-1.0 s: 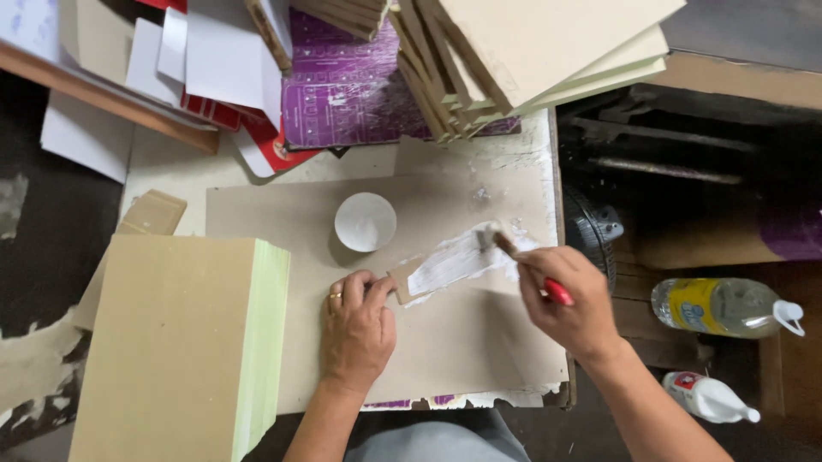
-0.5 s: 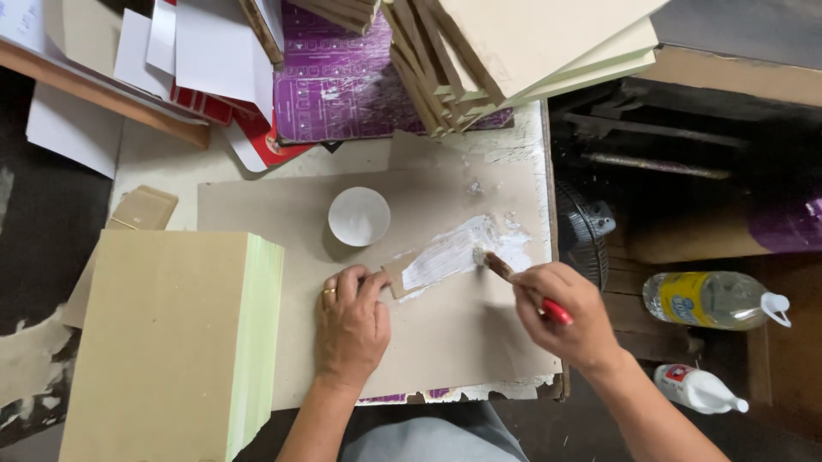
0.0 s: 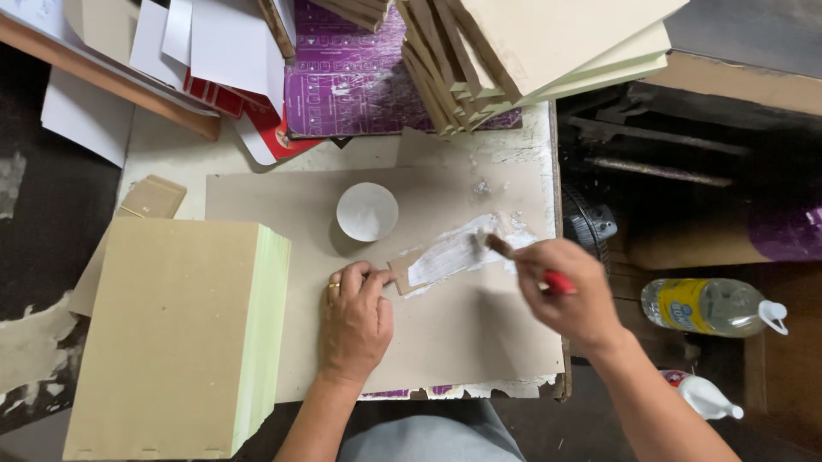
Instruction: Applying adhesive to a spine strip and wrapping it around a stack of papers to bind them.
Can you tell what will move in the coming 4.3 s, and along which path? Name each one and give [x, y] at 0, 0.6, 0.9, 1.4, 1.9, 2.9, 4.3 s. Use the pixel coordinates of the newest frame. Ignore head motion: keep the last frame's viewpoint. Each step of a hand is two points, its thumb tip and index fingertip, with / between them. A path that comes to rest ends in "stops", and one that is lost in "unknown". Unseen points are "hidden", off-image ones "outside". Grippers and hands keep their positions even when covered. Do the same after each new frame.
red-handled glue brush: [529, 263] [507, 263] [453, 279] [454, 283] [484, 270] [440, 291] [440, 273]
left hand: [379, 297]/[390, 276] [372, 294]/[375, 269] [363, 293]/[359, 262] [364, 292]/[359, 263] [364, 293]/[360, 263] [357, 291]/[353, 260] [361, 287]/[357, 256]
right hand: [525, 262]/[523, 254] [502, 262]/[503, 254] [447, 275]/[450, 268] [458, 278]/[456, 274] [472, 275]/[470, 270] [431, 283]/[437, 276] [440, 263]/[442, 264]

